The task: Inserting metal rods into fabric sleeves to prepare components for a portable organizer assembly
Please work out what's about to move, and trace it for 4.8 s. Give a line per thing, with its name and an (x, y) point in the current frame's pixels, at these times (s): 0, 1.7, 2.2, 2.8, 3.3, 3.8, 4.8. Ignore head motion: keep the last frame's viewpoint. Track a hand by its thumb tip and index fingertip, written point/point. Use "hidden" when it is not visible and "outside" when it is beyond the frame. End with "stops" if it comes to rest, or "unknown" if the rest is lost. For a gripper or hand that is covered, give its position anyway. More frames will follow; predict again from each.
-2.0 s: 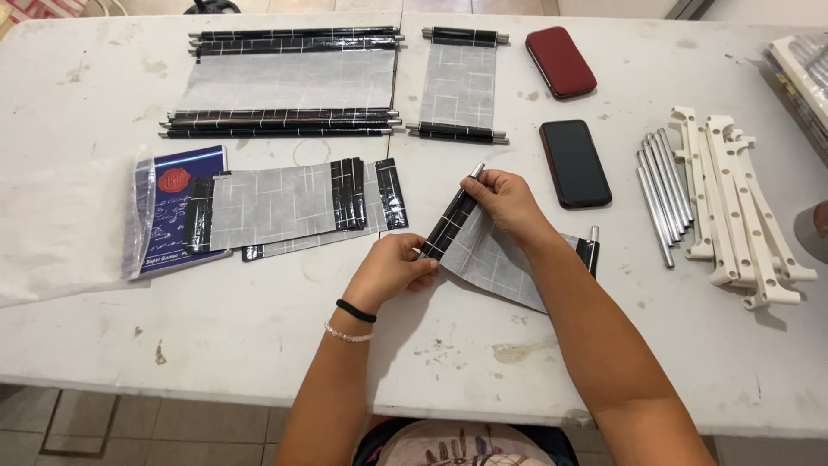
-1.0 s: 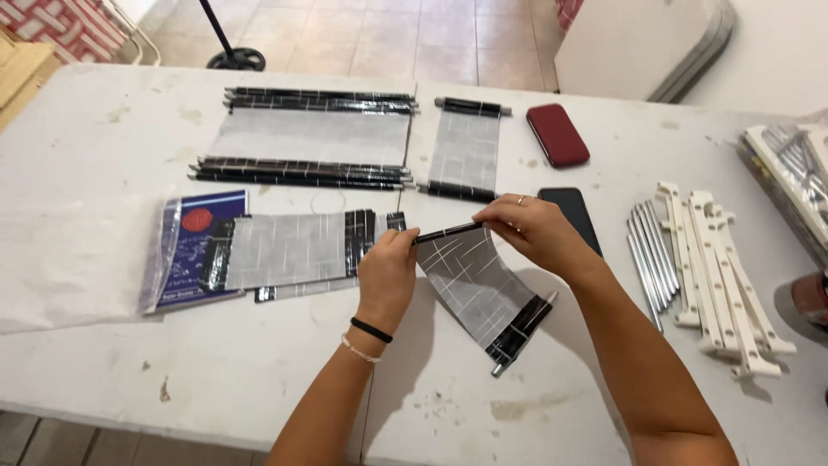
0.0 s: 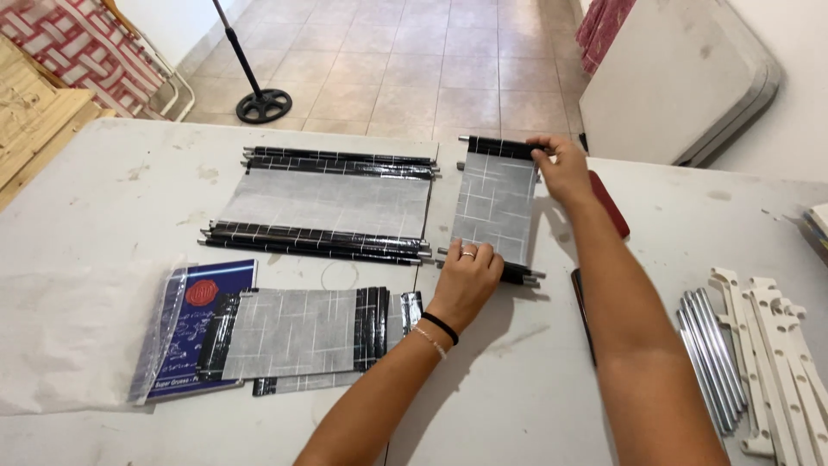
grey fabric panel with two rods: (494, 207) (492, 237) stops
grey fabric panel with black sleeves: (295, 333) (295, 333) (295, 333) (301, 339) (440, 425) (440, 408) (474, 460)
short metal rod: hidden hidden hidden hidden (665, 390) (630, 401) (594, 399)
left hand: (489, 261)/(491, 262) outside (386, 351)/(377, 347) (360, 357)/(365, 363) outside (536, 448)/(520, 404) (550, 438)/(531, 405)
right hand: (532, 153)/(527, 142) (692, 383)/(709, 384) (715, 413)/(713, 396) (721, 390)/(718, 399) (669, 380)/(659, 380) (640, 397)/(624, 388) (569, 407)/(565, 406)

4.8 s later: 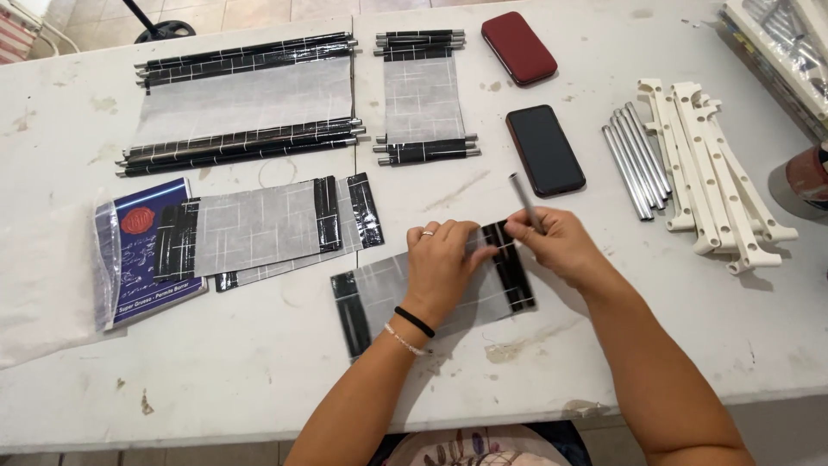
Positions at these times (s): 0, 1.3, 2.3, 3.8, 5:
short metal rod: (530, 211) (517, 226) (518, 240) (629, 229) (533, 232)
left hand: (495, 253)/(476, 232) (478, 240)/(472, 238) (486, 242)/(457, 224) (526, 275)/(512, 260) (536, 277)/(517, 272)
right hand: (509, 223)/(507, 226) (493, 241)/(491, 238) (493, 256)/(489, 246) (645, 242)/(614, 228) (530, 242)/(577, 183)

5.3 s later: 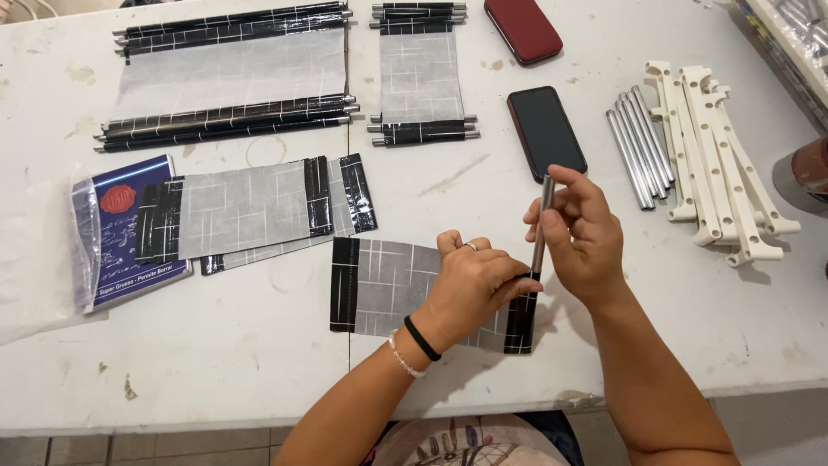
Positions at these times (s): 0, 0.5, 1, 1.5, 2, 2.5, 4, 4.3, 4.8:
grey fabric panel with black sleeves: (432, 295) (412, 289) (414, 290) (408, 287) (488, 287) (486, 267) (443, 218) (438, 210) (440, 210)
short metal rod: (540, 246) (501, 266) (501, 281) (489, 255) (502, 199) (435, 200) (412, 162) stops
short metal rod: hidden hidden hidden hidden hidden hidden (574, 160) (606, 179) (592, 191)
left hand: (540, 285)/(522, 276) (503, 248)/(494, 245) (501, 242)/(493, 240) (481, 219)/(474, 224) (441, 213)/(412, 174) (423, 208)/(424, 194) (498, 276)/(496, 279) (487, 260)/(486, 265) (491, 262)/(487, 260)
right hand: (548, 214)/(554, 170) (500, 227)/(494, 203) (495, 228)/(489, 214) (496, 232)/(487, 208) (534, 209)/(523, 194) (590, 186)/(596, 165) (597, 173)/(610, 159) (659, 147)/(647, 155) (645, 155)/(628, 164)

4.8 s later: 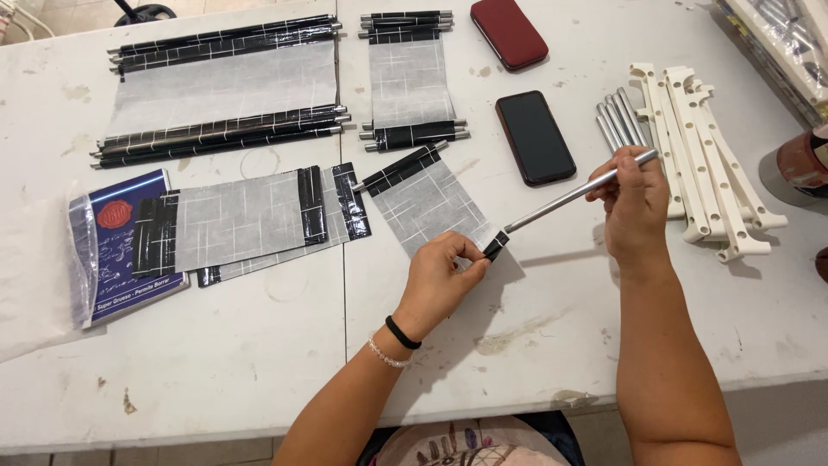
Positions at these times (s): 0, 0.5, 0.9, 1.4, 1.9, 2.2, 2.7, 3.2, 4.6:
short metal rod: (581, 192) (529, 227) (518, 238) (521, 238) (523, 240) (533, 236) (603, 193) (580, 198) (569, 206)
left hand: (484, 265)/(480, 262) (479, 257)/(475, 256) (492, 254)/(479, 240) (492, 254)/(486, 238) (490, 254)/(487, 242) (489, 258)/(483, 239) (488, 261)/(487, 253) (494, 262)/(492, 247) (488, 261)/(485, 251)
right hand: (631, 155)/(615, 165) (495, 242)/(496, 218) (484, 245)/(482, 230) (487, 241)/(488, 232) (486, 243)/(488, 234) (501, 223)/(494, 220) (676, 165)/(637, 173) (649, 171)/(612, 175) (613, 159)/(596, 185)

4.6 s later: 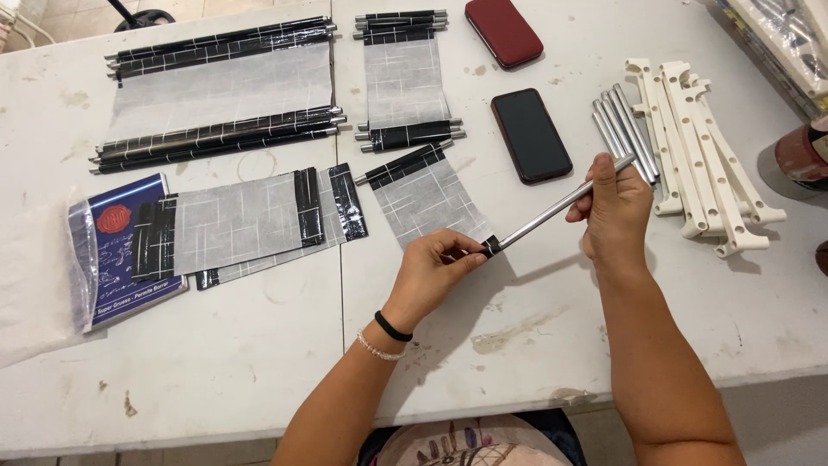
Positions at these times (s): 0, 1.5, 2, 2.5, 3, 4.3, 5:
short metal rod: (564, 203) (546, 209) (487, 241) (459, 261) (504, 237) (499, 229) (502, 222)
left hand: (483, 259)/(480, 249) (485, 258)/(482, 249) (482, 256)/(477, 246) (483, 260)/(478, 247) (483, 264)/(477, 251) (471, 263)/(463, 245) (475, 250)/(464, 239)
right hand: (607, 155)/(590, 182) (579, 168)/(568, 185) (518, 203)/(513, 201) (493, 233)/(496, 231) (550, 182)/(545, 191) (547, 196)/(539, 192) (570, 173)/(557, 183)

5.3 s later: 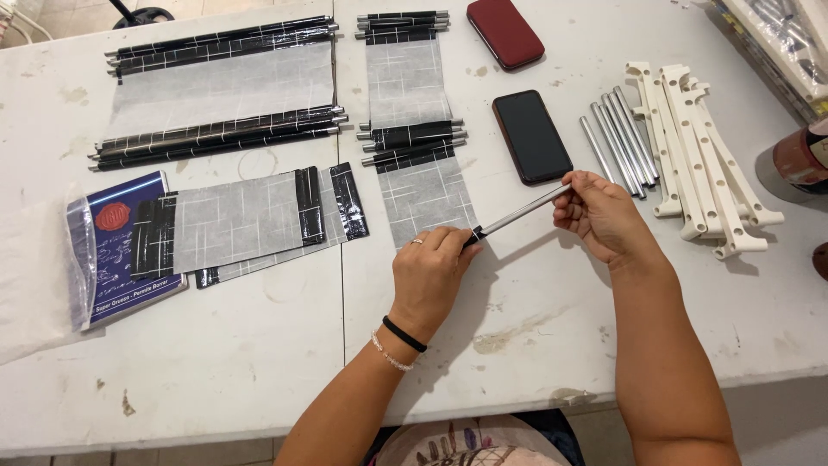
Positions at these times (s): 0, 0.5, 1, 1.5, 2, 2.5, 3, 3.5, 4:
short metal rod: (507, 219) (513, 215) (550, 197) (533, 245) (527, 250) (544, 270) (539, 267) (526, 255) (553, 221)
right hand: (578, 173)/(566, 183) (585, 170)/(571, 179) (604, 163)/(591, 172) (488, 234)/(491, 226) (479, 241)/(482, 238) (484, 239)/(488, 238) (486, 245)/(486, 245) (490, 243)/(488, 246) (621, 168)/(579, 182)

